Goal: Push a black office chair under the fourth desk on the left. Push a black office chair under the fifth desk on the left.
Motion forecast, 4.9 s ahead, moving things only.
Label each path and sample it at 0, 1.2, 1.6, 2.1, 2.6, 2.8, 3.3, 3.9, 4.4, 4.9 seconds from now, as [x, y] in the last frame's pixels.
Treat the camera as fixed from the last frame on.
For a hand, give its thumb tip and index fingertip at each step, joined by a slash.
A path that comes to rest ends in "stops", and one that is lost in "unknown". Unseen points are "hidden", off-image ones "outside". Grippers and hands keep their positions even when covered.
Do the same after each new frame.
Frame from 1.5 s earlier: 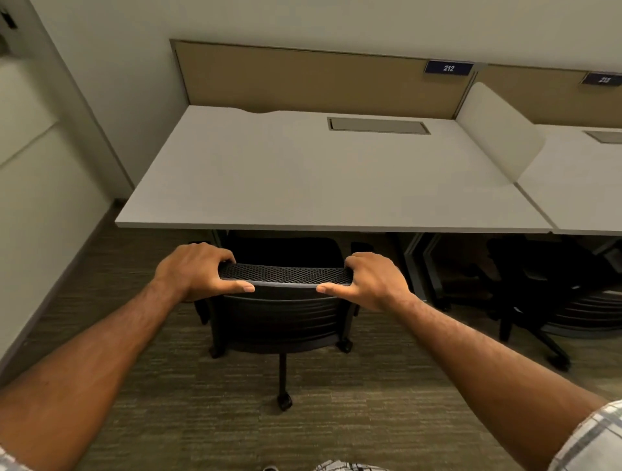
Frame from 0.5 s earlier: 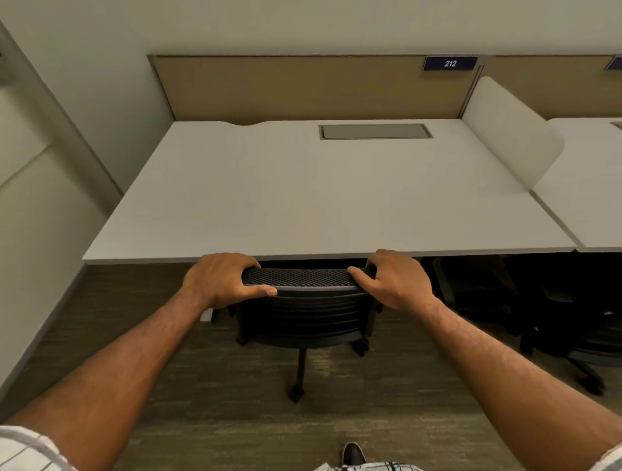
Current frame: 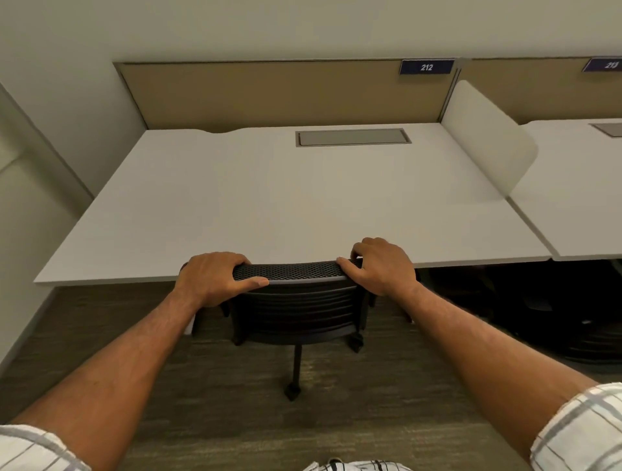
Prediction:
black mesh office chair: [297, 309] [292, 285] stops
black mesh office chair: [564, 311] [564, 311] [564, 311] [564, 311] [564, 311] [564, 311] outside outside outside outside
left hand: [266, 277]/[251, 270] [344, 358]/[337, 299] [464, 440]/[459, 364] outside outside outside outside outside outside outside
right hand: [340, 258]/[357, 260] [404, 354]/[439, 309] outside/[605, 452] outside outside outside outside outside outside outside

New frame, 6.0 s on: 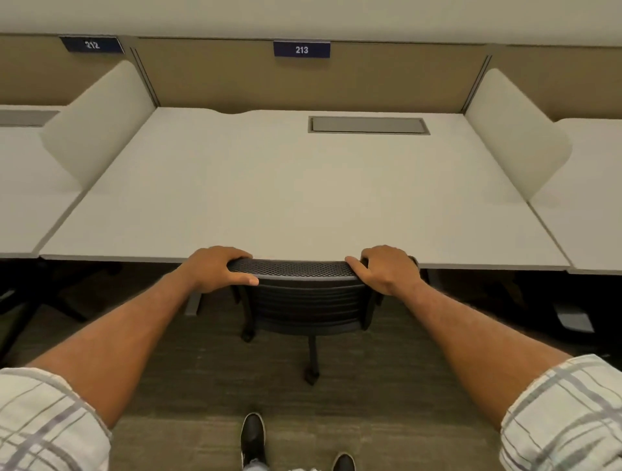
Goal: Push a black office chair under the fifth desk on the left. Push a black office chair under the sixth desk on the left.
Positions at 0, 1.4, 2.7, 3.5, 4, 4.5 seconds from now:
black mesh office chair: [306, 301] [289, 274] stops
black mesh office chair: [573, 311] [573, 311] [573, 311] [615, 335] [616, 349] outside
left hand: [259, 277]/[254, 259] [498, 373]/[497, 308] outside outside outside outside
right hand: [346, 258]/[366, 273] [560, 412]/[613, 393] outside outside outside outside

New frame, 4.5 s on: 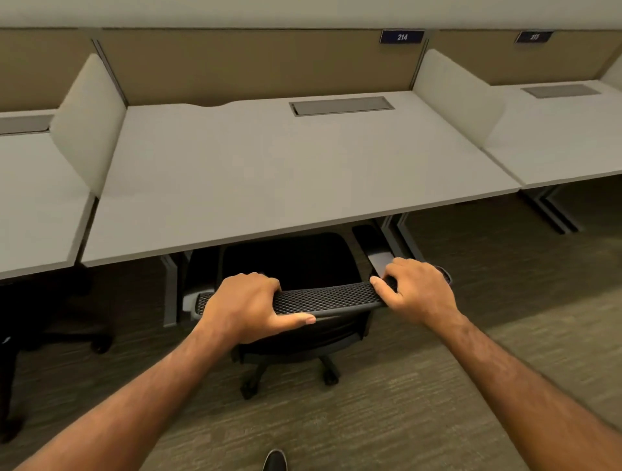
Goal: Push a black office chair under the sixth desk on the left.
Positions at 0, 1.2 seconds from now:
black mesh office chair: [296, 316] [329, 258]
left hand: [313, 317]/[274, 303] [356, 212]/[319, 211]
right hand: [373, 277]/[391, 289] [398, 189]/[405, 203]

